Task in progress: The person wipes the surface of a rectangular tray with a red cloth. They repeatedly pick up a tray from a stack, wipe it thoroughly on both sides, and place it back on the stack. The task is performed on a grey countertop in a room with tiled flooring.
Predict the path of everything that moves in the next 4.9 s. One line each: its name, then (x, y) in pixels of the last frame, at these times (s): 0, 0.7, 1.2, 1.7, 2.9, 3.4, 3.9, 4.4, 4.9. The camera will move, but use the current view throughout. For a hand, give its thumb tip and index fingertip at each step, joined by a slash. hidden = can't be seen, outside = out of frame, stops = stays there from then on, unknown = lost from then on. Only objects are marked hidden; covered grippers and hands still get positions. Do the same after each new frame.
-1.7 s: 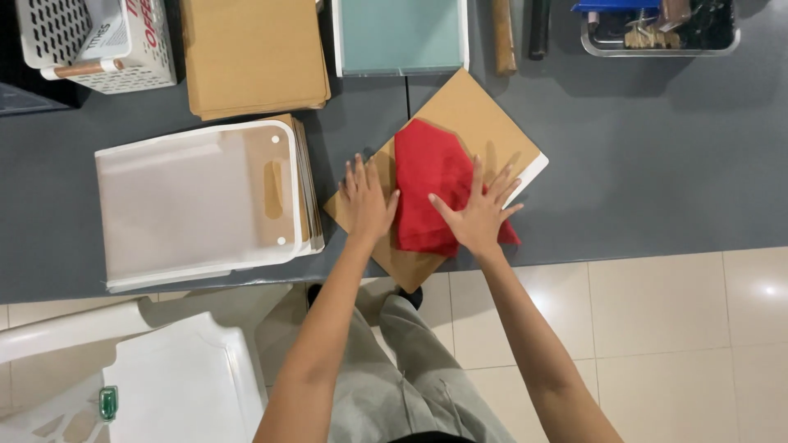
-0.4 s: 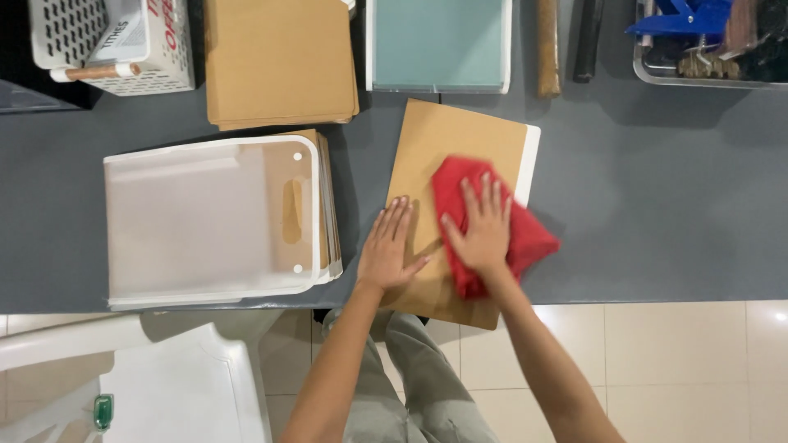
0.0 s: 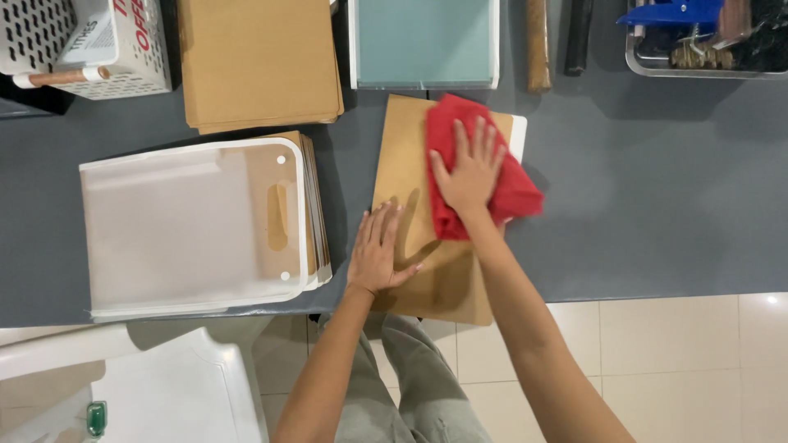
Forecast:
red cloth: (475, 169) (438, 198) (473, 225) (533, 265) (551, 266) (497, 257) (468, 168) (430, 163) (421, 212)
brown folder with white tab: (443, 209) (443, 209) (443, 209) (443, 209) (483, 194) (427, 210) (420, 211) stops
left hand: (423, 262)/(397, 207) (417, 253)/(389, 204) (413, 242)/(376, 199) (416, 227)/(389, 198) (439, 233)/(415, 191) (415, 232)/(397, 193) (391, 236)/(368, 198) (393, 238)/(357, 196) (397, 239)/(358, 192)
right hand: (434, 153)/(461, 119) (395, 195)/(405, 156) (434, 208)/(458, 176) (514, 237)/(531, 216) (542, 225)/(552, 216) (466, 250)/(487, 218) (424, 149)/(443, 120) (385, 158)/(396, 123) (379, 204)/(391, 170)

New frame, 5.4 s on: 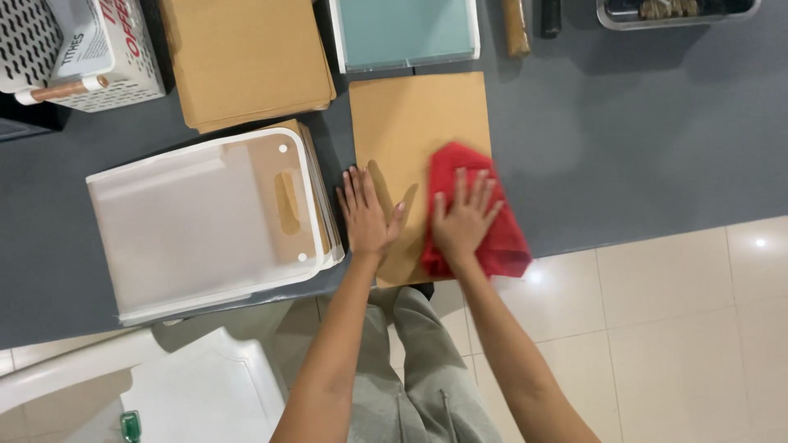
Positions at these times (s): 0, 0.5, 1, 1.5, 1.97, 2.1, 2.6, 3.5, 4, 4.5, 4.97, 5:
red cloth: (474, 215) (519, 236) (515, 252) (512, 267) (488, 273) (429, 248) (346, 123) (406, 180) (425, 225) stops
brown folder with white tab: (424, 180) (424, 180) (447, 187) (468, 184) (362, 114) (316, 122) outside (235, 35) stops
translucent white plastic file case: (212, 224) (212, 224) (212, 224) (212, 224) (212, 224) (212, 224) (212, 224) (212, 224) (208, 257) (204, 263) (158, 280) (156, 280)
left hand: (405, 203)/(362, 167) (426, 197)/(377, 165) (410, 207)/(385, 186) (465, 263)/(466, 208) (324, 250)/(300, 230) (290, 235)/(272, 218) (241, 109)/(199, 82) (324, 211)/(270, 177) (274, 239)/(273, 244) (297, 253)/(275, 252) (253, 289)/(221, 273) (250, 288)/(220, 273)
right hand: (440, 195)/(463, 169) (497, 221)/(514, 197) (488, 235)/(498, 210) (474, 213)/(483, 165) (461, 204)/(471, 180) (414, 190)/(428, 166) (341, 80)/(371, 65) (358, 178)/(366, 146) (326, 217)/(338, 194) (315, 227)/(317, 213) (265, 246)/(270, 240) (263, 247)/(269, 241)

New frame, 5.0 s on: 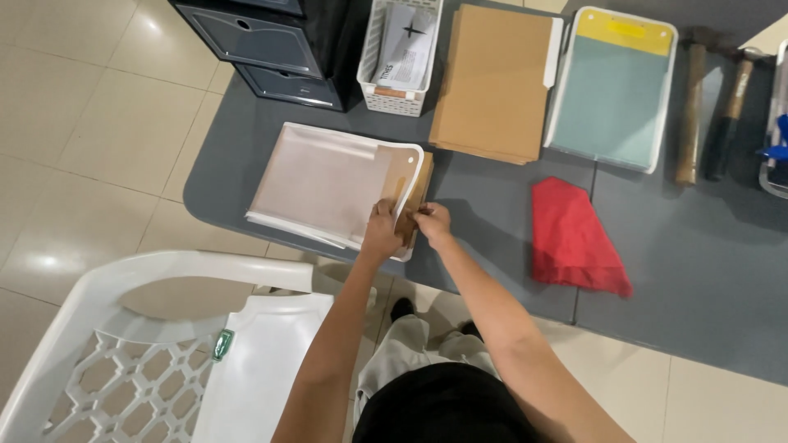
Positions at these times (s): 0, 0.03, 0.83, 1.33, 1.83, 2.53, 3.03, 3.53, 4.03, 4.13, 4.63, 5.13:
red cloth: (575, 240) (575, 240) (575, 240) (575, 240) (575, 240) (575, 240) (575, 240) (575, 240) (575, 240) (562, 223) (655, 227) (532, 214)
brown folder with white tab: hidden hidden (412, 194) (406, 187) (406, 183) (410, 184) (469, 200) (519, 210) (484, 170) (489, 168) (540, 191) (546, 187)
translucent white plastic file case: (339, 191) (337, 191) (332, 184) (327, 182) (326, 182) (329, 181) (317, 149) stops
left hand: (400, 226)/(388, 203) (398, 225)/(386, 203) (386, 223)/(379, 195) (387, 217)/(379, 194) (392, 212)/(380, 192) (392, 210)/(383, 190) (410, 204)/(389, 175) (452, 175)/(428, 153) (397, 169)/(391, 168) (401, 179)/(392, 179) (458, 227)/(449, 214) (492, 210)/(494, 182)
right hand: (410, 211)/(414, 210) (408, 211)/(413, 211) (414, 205)/(415, 207) (402, 196)/(404, 204) (406, 194)/(415, 183) (403, 198)/(407, 198) (534, 222)/(540, 221) (605, 221)/(603, 219) (517, 212)/(553, 188) (507, 219)/(547, 186) (664, 219)/(688, 211) (503, 212)/(525, 182)

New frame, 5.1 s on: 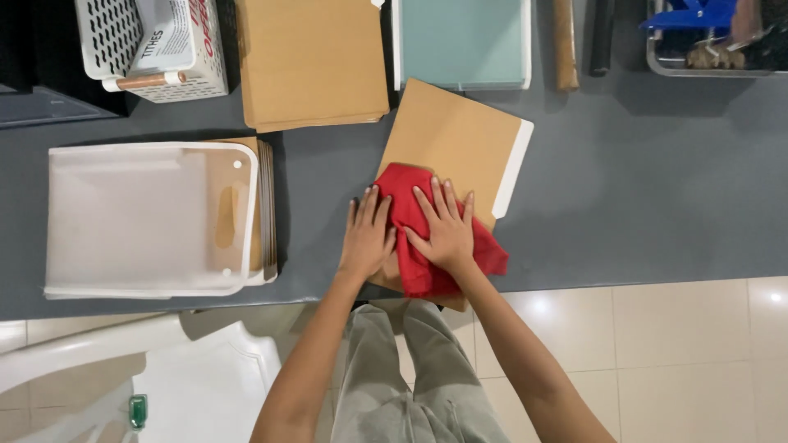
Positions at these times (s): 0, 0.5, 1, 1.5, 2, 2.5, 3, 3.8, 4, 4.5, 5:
red cloth: (435, 234) (447, 207) (474, 165) (440, 221) (488, 244) (477, 213) (418, 194) (488, 201) (523, 185) (477, 227) (441, 218)
brown folder with white tab: (443, 194) (443, 194) (443, 194) (443, 194) (434, 203) (442, 158) (434, 158) (474, 147) (472, 133) (432, 152) (439, 189)
left hand: (393, 229)/(384, 195) (409, 243)/(385, 192) (401, 229)/(376, 185) (388, 218)/(363, 181) (393, 196)/(361, 174) (388, 172)/(387, 155) (363, 196)/(376, 160) (422, 185)/(416, 158) (470, 205)/(478, 168) (412, 220)/(403, 164) (390, 239)/(391, 199)
right hand: (405, 230)/(418, 187) (413, 197)/(420, 167) (443, 151)/(465, 116) (408, 208)/(430, 176) (470, 222)/(499, 201) (454, 190)/(487, 169) (389, 179)/(414, 149) (506, 171)/(517, 161) (512, 177)/(500, 147) (482, 182)/(489, 177) (411, 222)/(419, 192)

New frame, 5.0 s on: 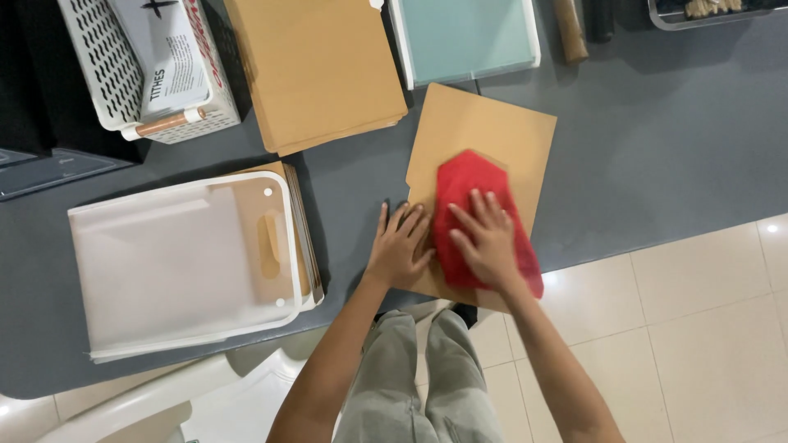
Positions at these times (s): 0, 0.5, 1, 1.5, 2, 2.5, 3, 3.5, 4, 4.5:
red cloth: (480, 225) (490, 139) (525, 151) (474, 250) (510, 235) (496, 217) (499, 203) (419, 91) (440, 145) (432, 195)
brown folder with white tab: (473, 197) (468, 194) (468, 194) (468, 194) (464, 189) (498, 185) (421, 117) (291, 33) (316, 69) (316, 69)
left hand: (431, 252)/(426, 213) (431, 245)/(423, 205) (430, 243)/(420, 201) (410, 227)/(398, 196) (412, 205)/(392, 194) (458, 229)/(478, 212) (462, 260)/(438, 209) (365, 163)/(326, 124) (355, 188)/(326, 152) (306, 283)/(245, 261)
right hand: (452, 234)/(456, 203) (452, 135)/(462, 99) (487, 142)/(506, 110) (432, 275)/(437, 237) (472, 238)/(501, 209) (480, 235)/(514, 186) (496, 185)/(500, 167) (406, 58)/(412, 54) (412, 144)/(430, 112) (319, 258)/(323, 247)

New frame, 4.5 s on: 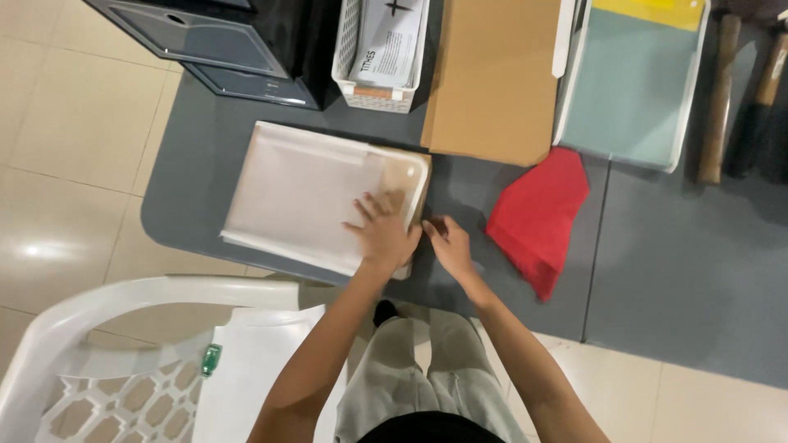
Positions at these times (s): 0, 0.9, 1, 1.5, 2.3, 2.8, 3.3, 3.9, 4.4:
red cloth: (539, 219) (539, 219) (539, 219) (539, 219) (539, 219) (539, 219) (539, 219) (640, 263) (565, 274)
brown folder with white tab: hidden (412, 221) (423, 219) (465, 228) (438, 232) (580, 210) (481, 189) (519, 219) (577, 240)
translucent white plastic file case: (326, 199) (318, 209) (329, 208) (373, 215) (331, 206) (323, 173) stops
left hand: (413, 236)/(378, 194) (393, 226)/(386, 222) (401, 228)/(391, 223) (462, 264)/(444, 225) (400, 235)/(383, 217) (493, 230)/(452, 197) (419, 219)/(414, 212) (456, 247)/(446, 237) (513, 259)/(505, 219)
right hand: (426, 224)/(431, 219) (419, 235)/(421, 233) (434, 234)/(435, 234) (460, 251)/(462, 252) (487, 259)/(493, 261) (660, 283)/(657, 274) (614, 229)/(612, 223) (623, 262)/(635, 250) (544, 278)/(565, 260)

